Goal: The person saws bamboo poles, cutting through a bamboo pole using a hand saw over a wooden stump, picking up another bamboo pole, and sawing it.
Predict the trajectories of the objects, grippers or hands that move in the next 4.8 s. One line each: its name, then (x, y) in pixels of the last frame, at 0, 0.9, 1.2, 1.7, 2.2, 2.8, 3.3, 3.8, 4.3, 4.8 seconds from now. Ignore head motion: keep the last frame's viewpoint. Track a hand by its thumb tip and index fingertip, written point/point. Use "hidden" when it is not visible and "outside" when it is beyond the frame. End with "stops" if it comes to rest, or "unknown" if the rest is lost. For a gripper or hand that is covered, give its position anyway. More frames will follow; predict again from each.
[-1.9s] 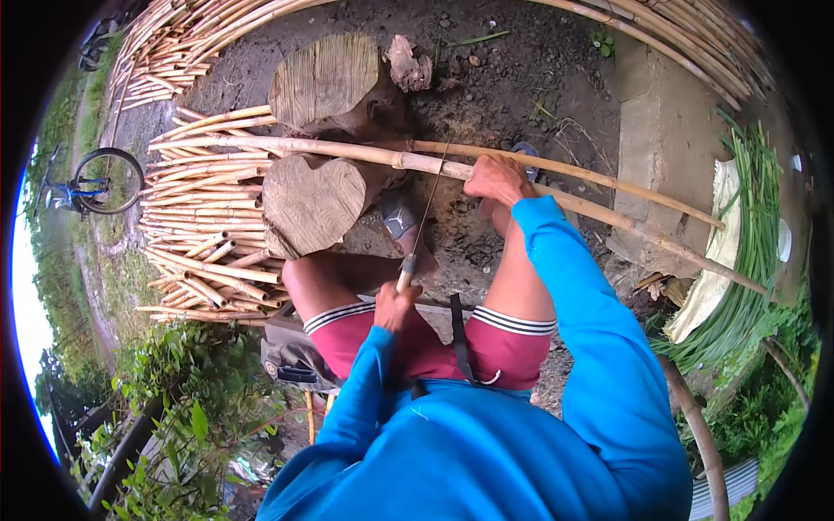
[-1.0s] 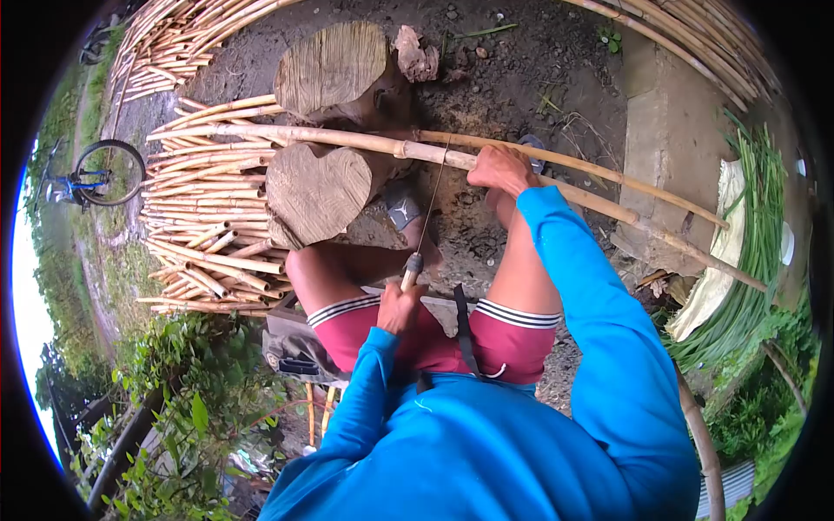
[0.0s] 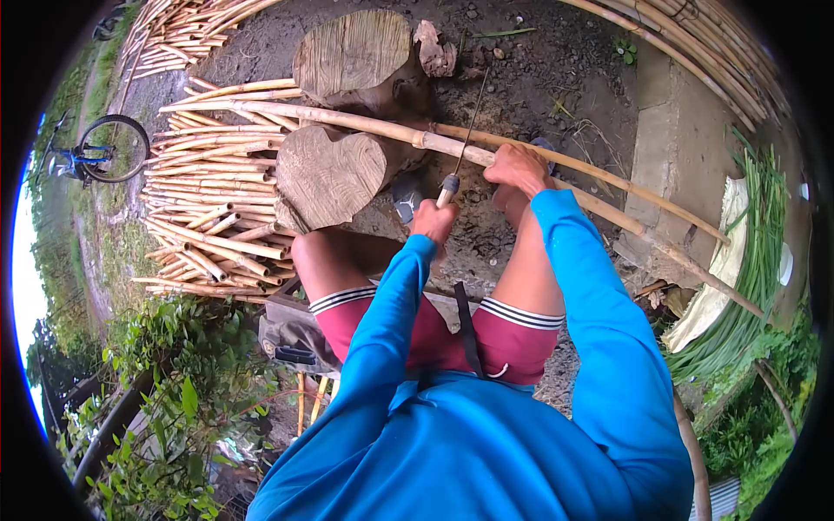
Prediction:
hand saw with pale handle: (455, 176) (459, 171) (434, 237) (438, 223) (407, 234) (406, 222) (430, 202) (446, 193) (453, 188) (455, 183)
left hand: (453, 222)/(440, 229) (457, 201)/(449, 215) (438, 267)/(432, 275) (438, 259)/(434, 259) (411, 281)/(412, 276) (415, 258)/(413, 260) (435, 240)/(426, 240) (449, 229)/(446, 232) (455, 219)/(445, 226) (456, 216)/(450, 221)

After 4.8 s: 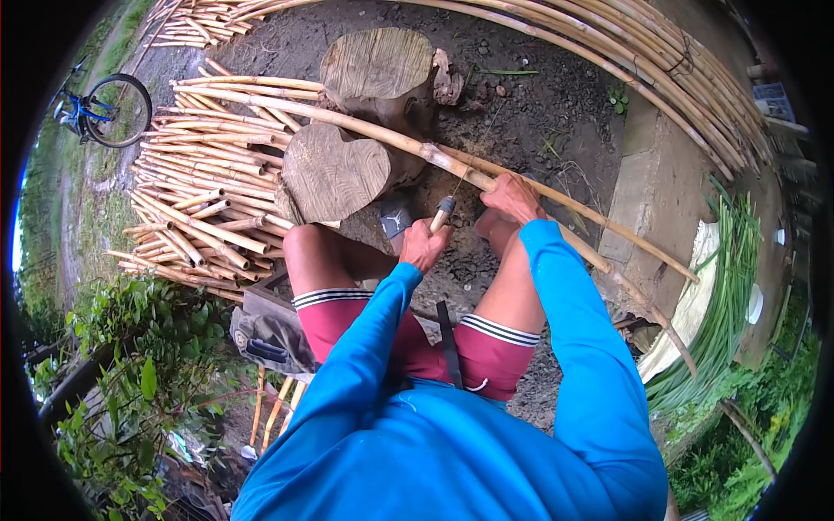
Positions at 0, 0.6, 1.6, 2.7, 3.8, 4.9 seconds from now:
hand saw with pale handle: (451, 198) (444, 208) (447, 200) (421, 243) (431, 229) (447, 202)
left hand: (448, 228)/(440, 234) (439, 239)/(429, 243) (442, 231)/(430, 236) (418, 275)/(411, 273) (426, 262)/(420, 254) (439, 244)/(431, 242)

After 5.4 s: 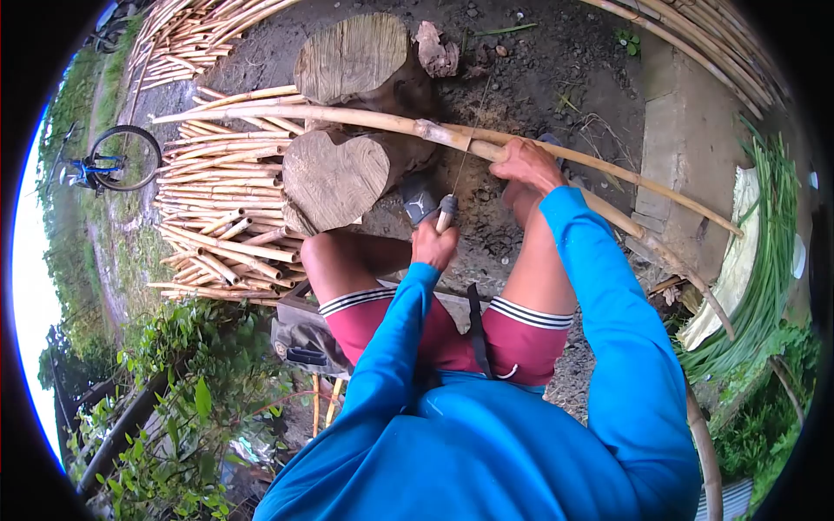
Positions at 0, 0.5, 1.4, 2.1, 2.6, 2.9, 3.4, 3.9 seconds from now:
hand saw with pale handle: (451, 197) (448, 197) (430, 262) (441, 223) (433, 233) (435, 240) (445, 218) (440, 237)
left hand: (452, 231)/(443, 225) (449, 232)/(443, 227) (431, 296)/(425, 294) (438, 255)/(431, 254) (435, 270)/(429, 267) (439, 274)/(431, 271) (445, 250)/(437, 250) (441, 269)/(433, 267)

